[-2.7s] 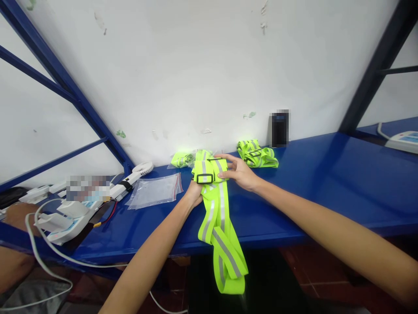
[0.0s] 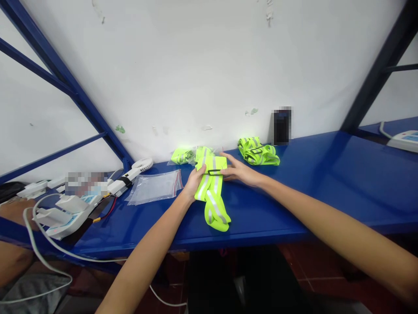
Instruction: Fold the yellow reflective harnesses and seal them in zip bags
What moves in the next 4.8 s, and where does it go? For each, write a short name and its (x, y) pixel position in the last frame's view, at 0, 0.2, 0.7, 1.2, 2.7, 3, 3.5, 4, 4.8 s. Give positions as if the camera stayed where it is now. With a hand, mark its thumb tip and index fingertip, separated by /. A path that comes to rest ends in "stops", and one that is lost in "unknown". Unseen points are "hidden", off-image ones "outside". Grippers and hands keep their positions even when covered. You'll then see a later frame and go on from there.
yellow reflective harness: (213, 185) (214, 181) (216, 173) (216, 178) (221, 161) (221, 164) (213, 172) (218, 167) (218, 170)
left hand: (208, 165)/(214, 162) (212, 168)/(214, 163) (215, 170)/(211, 158) (210, 165)/(212, 160) (223, 176)/(220, 170) (222, 179)/(219, 167) (211, 178)/(212, 167) (210, 177)/(217, 169) (217, 173)/(211, 167)
right hand: (221, 170)/(218, 153) (220, 172)/(216, 160) (221, 171)/(220, 160) (228, 174)/(216, 163) (224, 158)/(231, 154) (224, 162)/(231, 155) (221, 181)/(210, 165) (219, 174)/(217, 158) (214, 175)/(219, 161)

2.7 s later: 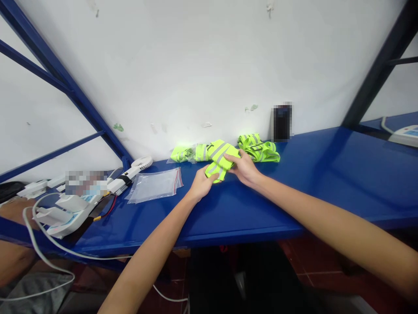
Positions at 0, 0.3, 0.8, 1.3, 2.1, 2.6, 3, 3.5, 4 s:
yellow reflective harness: (221, 159) (221, 161) (213, 170) (218, 164) (218, 167) (224, 162) (223, 163) (216, 168) (220, 164)
clear zip bag: (155, 185) (155, 185) (155, 185) (155, 185) (155, 185) (155, 186) (155, 188) (182, 177) (188, 172)
left hand: (223, 174)/(220, 167) (222, 176)/(219, 164) (211, 175)/(212, 164) (210, 174)/(217, 167) (217, 171)/(211, 164) (182, 173)/(175, 177) (180, 173)/(172, 179) (200, 165)/(200, 171) (201, 165)/(199, 173)
right hand: (224, 155)/(231, 151) (224, 159)/(231, 152) (221, 178)/(209, 163) (219, 172)/(217, 155) (214, 172)/(219, 158) (223, 159)/(226, 152) (221, 159)/(224, 153) (216, 167)/(216, 158) (218, 167)/(219, 154)

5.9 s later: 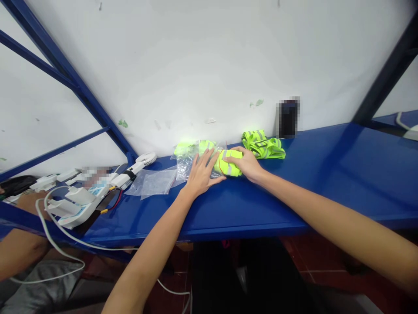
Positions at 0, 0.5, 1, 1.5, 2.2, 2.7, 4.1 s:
yellow reflective harness: (228, 162) (228, 166) (227, 165) (222, 167) (219, 172) (212, 170) (218, 184)
clear zip bag: (195, 162) (201, 162) (202, 162) (205, 167) (211, 169) (215, 171) (218, 181)
left hand: (224, 178)/(219, 153) (228, 181)/(224, 155) (227, 178)/(224, 153) (224, 177)/(223, 154) (226, 180)/(225, 158) (236, 186)/(236, 155) (211, 158)/(214, 170)
right hand: (225, 159)/(228, 153) (224, 162)/(228, 156) (223, 161)/(227, 156) (225, 161)/(227, 156) (218, 175)/(220, 162) (221, 170)/(218, 161) (228, 166)/(225, 163)

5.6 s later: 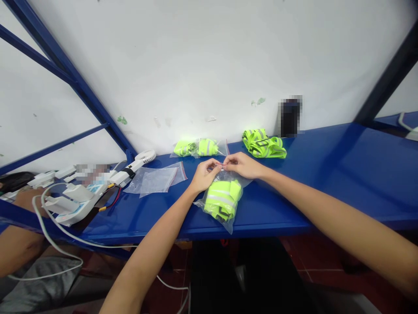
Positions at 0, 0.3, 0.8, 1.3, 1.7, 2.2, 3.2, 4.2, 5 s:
yellow reflective harness: (223, 199) (223, 200) (226, 201) (221, 194) (192, 135) (193, 142) stops
clear zip bag: (222, 197) (222, 198) (226, 199) (221, 189) (197, 134) (197, 142) stops
yellow reflective harness: (269, 147) (269, 147) (269, 147) (269, 147) (269, 147) (267, 147) (241, 170) (243, 187) (248, 205)
left hand: (223, 166)/(223, 168) (223, 169)/(220, 172) (223, 169)/(220, 173) (206, 153)/(208, 153) (166, 176)/(157, 185) (173, 185)/(166, 193) (230, 168)/(232, 156) (212, 149)/(219, 144) (224, 153)/(222, 148)
right hand: (224, 168)/(225, 171) (224, 170)/(227, 173) (250, 179)/(257, 183) (239, 161)/(239, 167) (212, 126)/(212, 129) (253, 132)/(251, 133) (242, 162)/(234, 151) (245, 146)/(246, 130) (237, 163)/(230, 157)

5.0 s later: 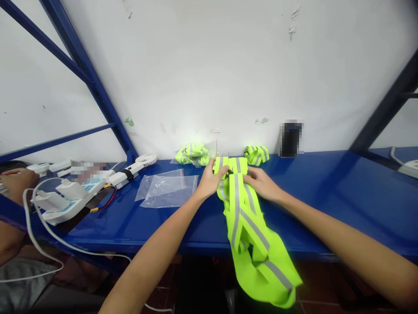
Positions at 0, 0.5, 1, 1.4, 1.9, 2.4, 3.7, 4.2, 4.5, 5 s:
yellow reflective harness: (247, 222) (240, 228) (241, 226) (242, 226) (239, 224) (240, 227) (243, 228) stops
left hand: (227, 166)/(225, 161) (223, 163)/(231, 173) unknown
right hand: (239, 178)/(232, 170) (244, 183)/(232, 170) (245, 164)/(244, 168) (244, 166)/(243, 163) (241, 178)/(240, 157) (238, 176)/(238, 166) (241, 177)/(239, 163) (238, 178)/(237, 170) (238, 178)/(240, 174) (239, 179)/(240, 174)

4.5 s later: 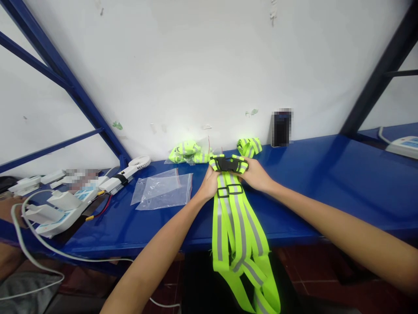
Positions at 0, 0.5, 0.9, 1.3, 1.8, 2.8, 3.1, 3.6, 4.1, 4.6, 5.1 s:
left hand: (221, 169)/(223, 162) (225, 171)/(224, 161) (231, 174)/(227, 161) (231, 171)/(228, 161) (229, 170)/(229, 163) (227, 168)/(220, 157) (228, 168)/(222, 158) (227, 166)/(225, 156) (227, 166)/(220, 154) (226, 169)/(218, 156) (228, 172)/(218, 155)
right hand: (231, 172)/(232, 168) (231, 173)/(232, 168) (234, 168)/(234, 162) (239, 169)/(236, 154) (238, 171)/(229, 160) (229, 171)/(232, 156) (228, 169)/(232, 156) (229, 171)/(227, 159) (232, 168)/(234, 145) (229, 177)/(225, 168) (227, 175)/(227, 162)

